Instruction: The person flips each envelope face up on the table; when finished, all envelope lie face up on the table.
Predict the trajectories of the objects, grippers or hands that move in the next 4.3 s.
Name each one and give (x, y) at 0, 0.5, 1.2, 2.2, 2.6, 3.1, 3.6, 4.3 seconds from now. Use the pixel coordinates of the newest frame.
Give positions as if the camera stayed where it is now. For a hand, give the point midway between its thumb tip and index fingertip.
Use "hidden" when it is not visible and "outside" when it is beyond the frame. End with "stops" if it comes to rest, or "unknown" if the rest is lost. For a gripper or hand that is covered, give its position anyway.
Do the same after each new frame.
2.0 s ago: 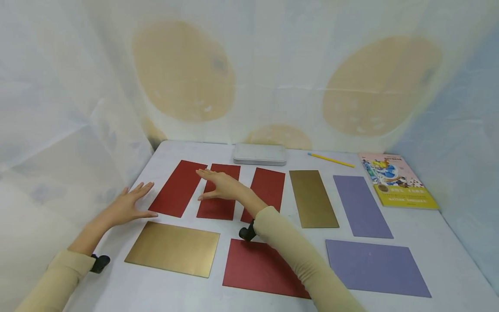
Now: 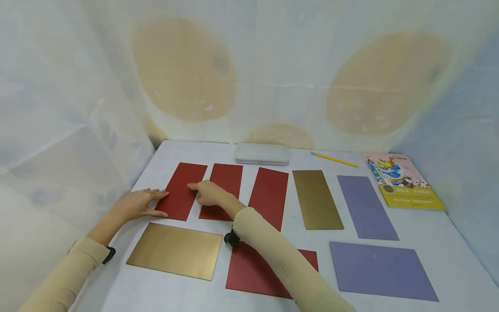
red envelope: (182, 191) (180, 190) (179, 184) (185, 182) (183, 181) (177, 181) (172, 181) (177, 186)
left hand: (168, 205) (167, 207) (169, 208) (180, 195) (177, 195) (167, 195) (155, 195) (158, 201)
right hand: (195, 191) (197, 188) (187, 182) (182, 176) (181, 174) (187, 179) (185, 198) (188, 203)

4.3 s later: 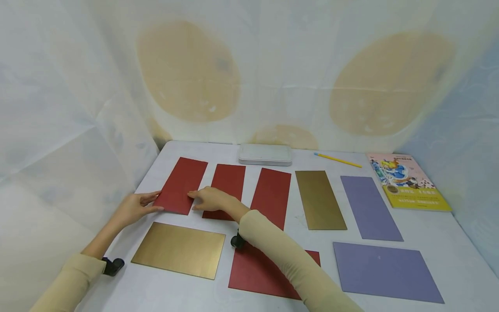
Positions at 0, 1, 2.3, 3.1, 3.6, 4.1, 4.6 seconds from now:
left hand: (162, 200) (168, 208) (196, 204) (217, 210) (217, 207) (216, 210) (213, 213)
right hand: (192, 202) (193, 204) (214, 192) (237, 181) (239, 182) (243, 173) (244, 169)

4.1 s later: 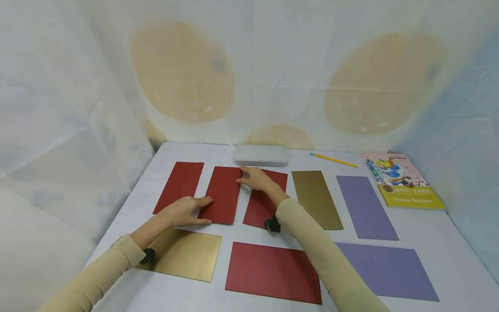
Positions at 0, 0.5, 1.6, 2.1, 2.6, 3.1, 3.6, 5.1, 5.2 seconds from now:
red envelope: (221, 195) (219, 196) (226, 188) (223, 188) (216, 186) (212, 188) (217, 194) (222, 192) (222, 192)
left hand: (213, 211) (210, 214) (213, 213) (215, 205) (204, 198) (197, 199) (201, 211) (207, 210) (208, 210)
right hand: (239, 174) (240, 170) (240, 156) (236, 154) (234, 162) (230, 183) (233, 188) (238, 181) (241, 180)

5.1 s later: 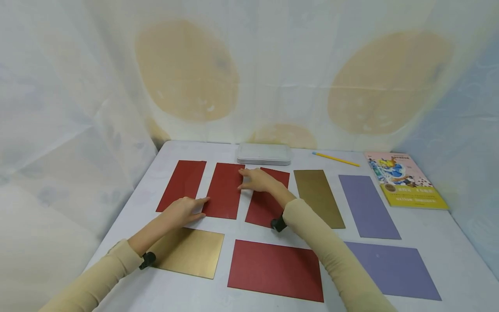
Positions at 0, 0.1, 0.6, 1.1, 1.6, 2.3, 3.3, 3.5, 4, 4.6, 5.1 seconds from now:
red envelope: (268, 198) (268, 198) (268, 198) (268, 198) (267, 199) (268, 198) (274, 188) (274, 189) (271, 190) (265, 187) (263, 189)
left hand: (209, 208) (211, 208) (237, 210) (261, 216) (260, 215) (258, 215) (264, 209) (265, 210) (264, 203) (255, 199) (252, 200)
right hand: (240, 180) (243, 179) (265, 179) (276, 179) (279, 178) (284, 172) (288, 154) (287, 154) (283, 154) (279, 173) (276, 180)

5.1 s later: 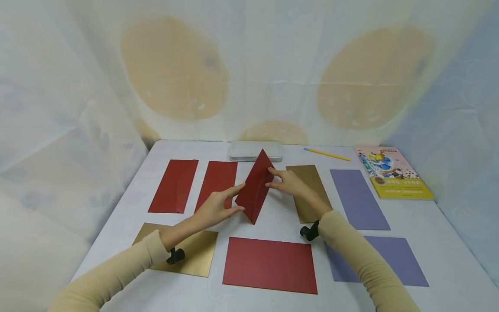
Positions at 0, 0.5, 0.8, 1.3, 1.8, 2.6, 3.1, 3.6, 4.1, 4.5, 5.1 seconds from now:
left hand: (245, 197) (244, 207) (245, 213) (246, 212) (249, 211) (298, 215) (313, 216) (310, 215) (306, 215) (303, 215) (299, 213)
right hand: (268, 177) (269, 181) (268, 182) (268, 180) (269, 177) (302, 172) (312, 170) (312, 171) (313, 170) stops

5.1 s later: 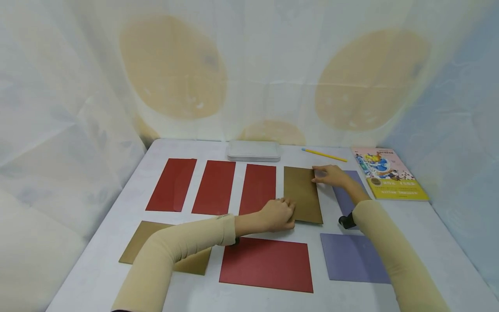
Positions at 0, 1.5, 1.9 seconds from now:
right hand: (313, 172) (319, 157) (318, 156)

